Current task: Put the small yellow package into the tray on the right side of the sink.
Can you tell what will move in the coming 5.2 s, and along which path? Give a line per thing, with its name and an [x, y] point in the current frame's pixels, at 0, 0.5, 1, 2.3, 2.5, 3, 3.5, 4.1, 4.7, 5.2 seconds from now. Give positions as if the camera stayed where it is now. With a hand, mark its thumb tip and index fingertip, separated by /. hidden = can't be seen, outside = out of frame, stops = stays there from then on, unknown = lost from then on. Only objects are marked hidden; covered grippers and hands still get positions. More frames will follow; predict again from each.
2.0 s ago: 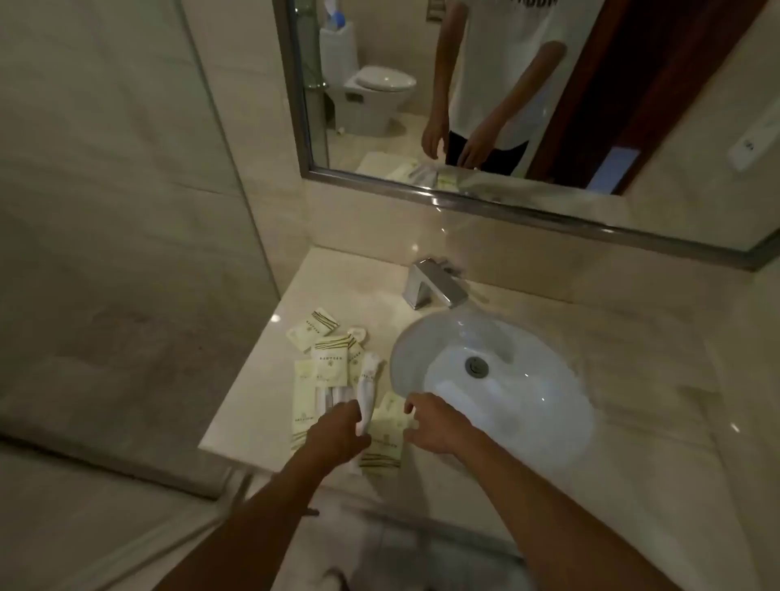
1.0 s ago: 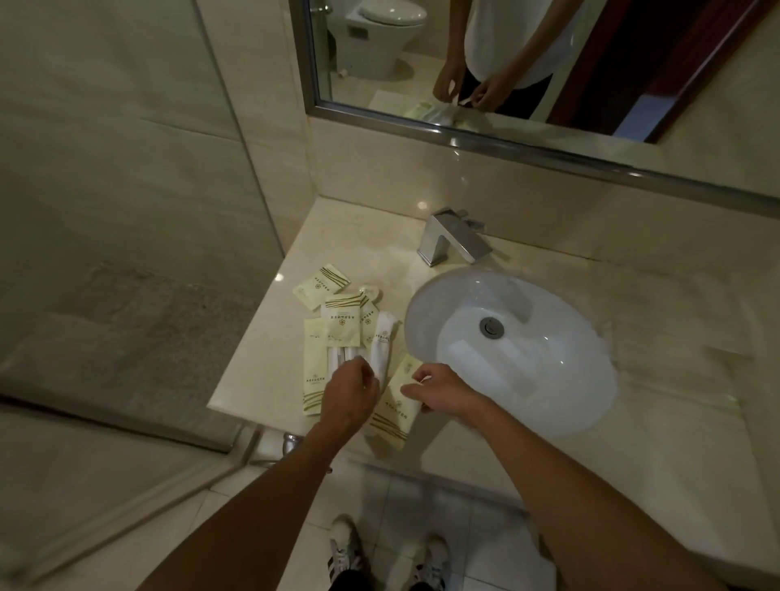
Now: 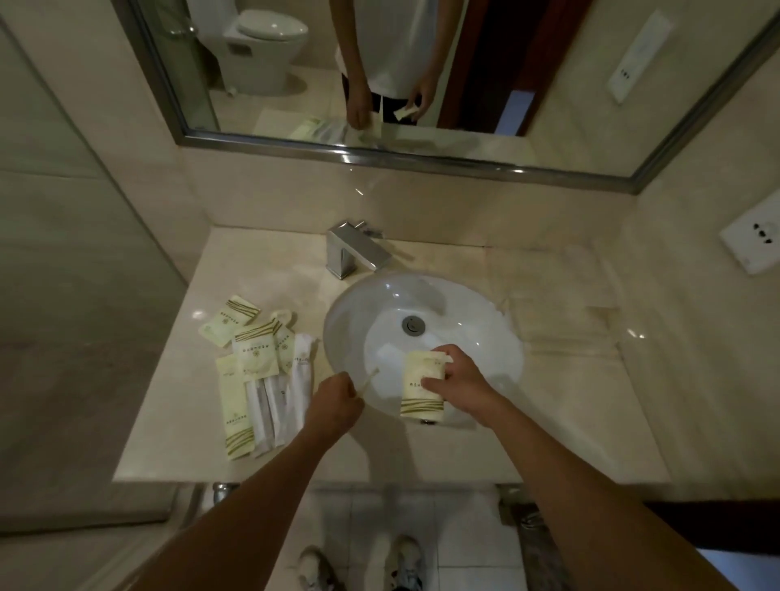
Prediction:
small yellow striped packet: [423, 385] [488, 368] [566, 347] [576, 345] [577, 346] [576, 353] [588, 365] [580, 349] [534, 317] [545, 311]
small yellow striped packet: [367, 381] [444, 340] [536, 333] [547, 337] [548, 338] [545, 336] [558, 356] [556, 348] [525, 327] [538, 325]
left hand: [355, 400]/[351, 398] [443, 365]/[428, 344] [533, 352]/[521, 322] [551, 354]/[538, 329] [553, 354]/[538, 329] [552, 353]/[536, 330] [565, 372]/[547, 348] [561, 365]/[542, 336] [528, 345]/[515, 316] [542, 344]/[527, 310]
right hand: [423, 383]/[431, 357] [492, 361]/[501, 355] [579, 349]/[577, 344] [588, 325]/[586, 334] [587, 328]/[590, 336] [586, 336]/[591, 346] [599, 346]/[601, 355] [598, 339]/[587, 350] [549, 325]/[543, 321] [560, 323]/[555, 330]

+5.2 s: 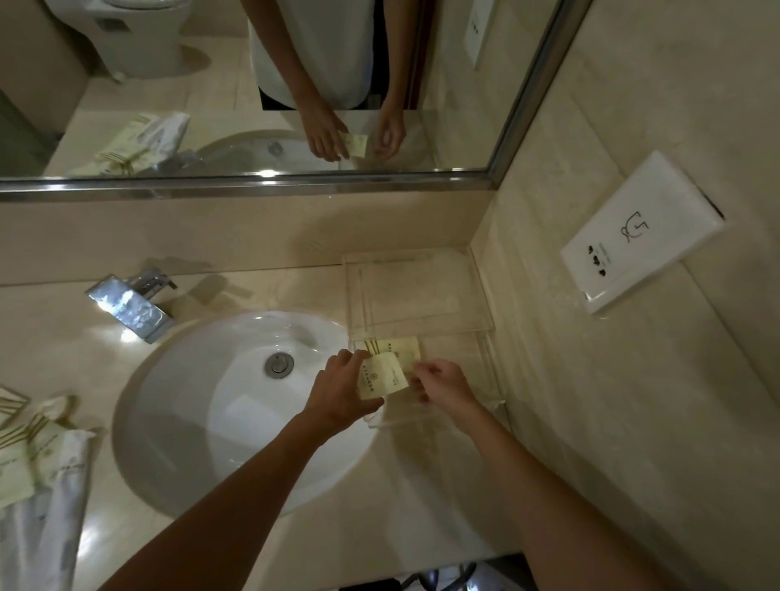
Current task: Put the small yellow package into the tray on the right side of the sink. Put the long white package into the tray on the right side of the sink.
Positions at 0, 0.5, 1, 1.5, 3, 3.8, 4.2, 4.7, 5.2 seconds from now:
small yellow striped packet: [380, 375] [397, 363] [396, 354] stops
small yellow striped packet: [12, 467] [12, 467] [12, 467] [12, 467] [12, 467] outside outside [62, 409] [305, 394]
small yellow striped packet: [46, 447] [46, 447] [46, 447] [46, 447] [46, 447] [34, 447] [15, 423] [133, 391] [384, 396]
left hand: [382, 401]/[370, 356] [381, 392]/[371, 350] [367, 372]/[370, 353] [367, 372]/[366, 355] outside outside outside [39, 413]/[47, 399] [287, 384]/[292, 390]
right hand: [413, 364]/[413, 371] [416, 375]/[414, 378] [407, 358]/[419, 355] [417, 362]/[423, 362] [11, 474]/[27, 445] [28, 456]/[44, 425] [17, 413]/[27, 408] [146, 377]/[154, 380] [389, 399]/[413, 389]

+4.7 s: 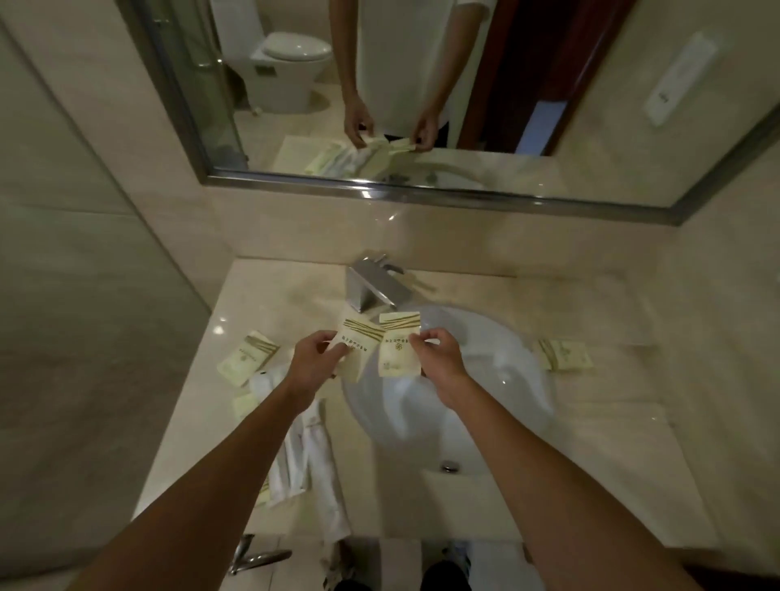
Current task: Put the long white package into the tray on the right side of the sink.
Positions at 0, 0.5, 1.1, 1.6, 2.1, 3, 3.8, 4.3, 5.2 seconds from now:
small yellow striped packet: [355, 347] [521, 369] [545, 369] [530, 358] [550, 359] [563, 351] stops
small yellow striped packet: [400, 344] [588, 383] [597, 374] [570, 351] [571, 350] hidden hidden hidden hidden
left hand: [347, 346]/[348, 337] [518, 357]/[515, 364] [542, 355]/[544, 362] [527, 341]/[525, 348] [550, 362]/[547, 362] [581, 360]/[579, 366] [553, 366]/[550, 369] [444, 365]/[438, 367] [267, 428]/[248, 424]
right hand: [411, 334]/[417, 337] [596, 385]/[615, 380] [600, 381]/[608, 376] [567, 358]/[576, 360] [598, 371]/[589, 379] [639, 386]/[633, 392] [622, 363]/[614, 375] [513, 348]/[518, 355] [310, 415]/[320, 413]

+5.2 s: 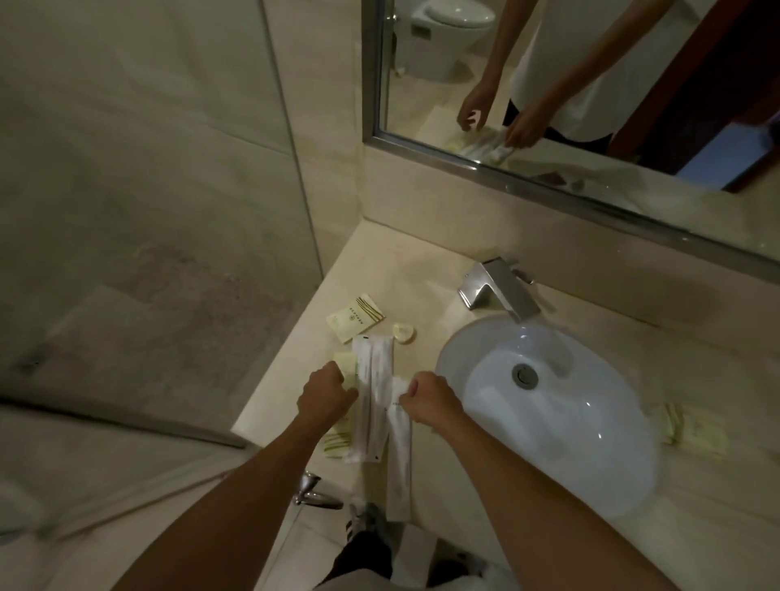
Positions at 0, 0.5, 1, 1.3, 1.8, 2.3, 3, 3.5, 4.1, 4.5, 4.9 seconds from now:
small yellow striped packet: [355, 318] [355, 318] [361, 312] [361, 311] [363, 301] [365, 331] [432, 352] [607, 424] [726, 462] [778, 478] [766, 481]
long white package: [400, 451] [400, 451] [400, 451] [400, 451] [400, 451] [399, 457] [496, 453] [713, 521] outside outside outside
left hand: [358, 392]/[342, 382] [352, 335]/[334, 323] [361, 325]/[347, 310] [358, 317]/[345, 310] [363, 306]/[354, 304] [363, 338]/[356, 335] [429, 360]/[423, 357] [599, 415]/[596, 409] [706, 461]/[730, 443] [768, 502]/[774, 474] [752, 496]/[768, 474]
right hand: [401, 396]/[409, 397] [380, 342]/[388, 335] [397, 340]/[402, 320] [391, 343]/[395, 321] [381, 352]/[400, 338] [386, 401]/[412, 389] [495, 392]/[508, 391] [722, 462]/[729, 474] outside outside outside

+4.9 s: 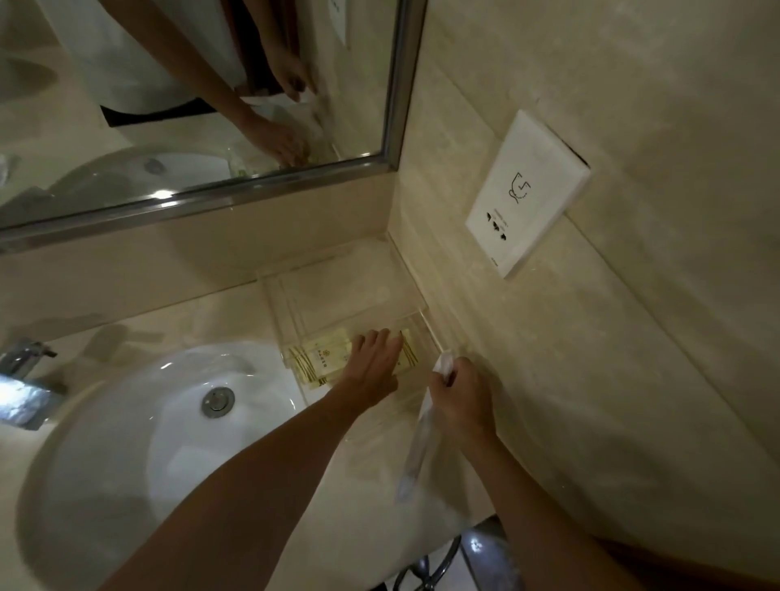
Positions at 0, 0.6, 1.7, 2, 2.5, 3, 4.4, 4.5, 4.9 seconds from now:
small yellow striped packet: [396, 352] [393, 332] [386, 336] stops
long white package: [424, 426] [423, 411] [391, 374] [387, 392] stops
left hand: [392, 375]/[394, 346] [372, 361]/[386, 341] [305, 362]/[300, 366] [298, 383]/[296, 384] [287, 393]/[285, 396] [149, 485]/[147, 492] outside outside outside
right hand: [434, 373]/[441, 379] [435, 362]/[441, 368] [420, 349]/[420, 357] [415, 375]/[408, 389] [390, 379]/[395, 382] [227, 437]/[238, 434] outside outside outside

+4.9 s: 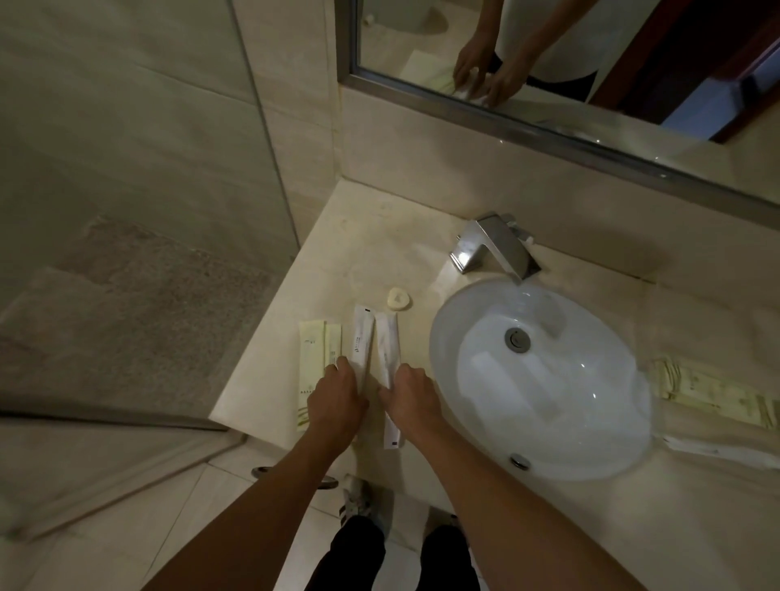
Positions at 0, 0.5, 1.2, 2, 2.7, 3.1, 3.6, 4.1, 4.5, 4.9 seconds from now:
long white package with black mark: [360, 362] [400, 362] [702, 408] outside outside outside outside outside outside hidden
long white package with black mark: [390, 375] [426, 380] [753, 454] outside outside outside outside outside outside outside
left hand: [364, 390]/[349, 370] [401, 383]/[389, 381] [599, 400]/[590, 382] [683, 428]/[695, 421] [680, 437]/[708, 430] [701, 437]/[689, 427] [702, 452]/[694, 417] [694, 449]/[687, 427] [696, 419]/[693, 407] [617, 375]/[619, 373]
right hand: [381, 384]/[394, 377] [407, 392]/[418, 398] [679, 444]/[701, 461] outside outside outside [754, 463]/[744, 434] [739, 458]/[752, 456] [752, 431]/[753, 433] [674, 394]/[679, 401]

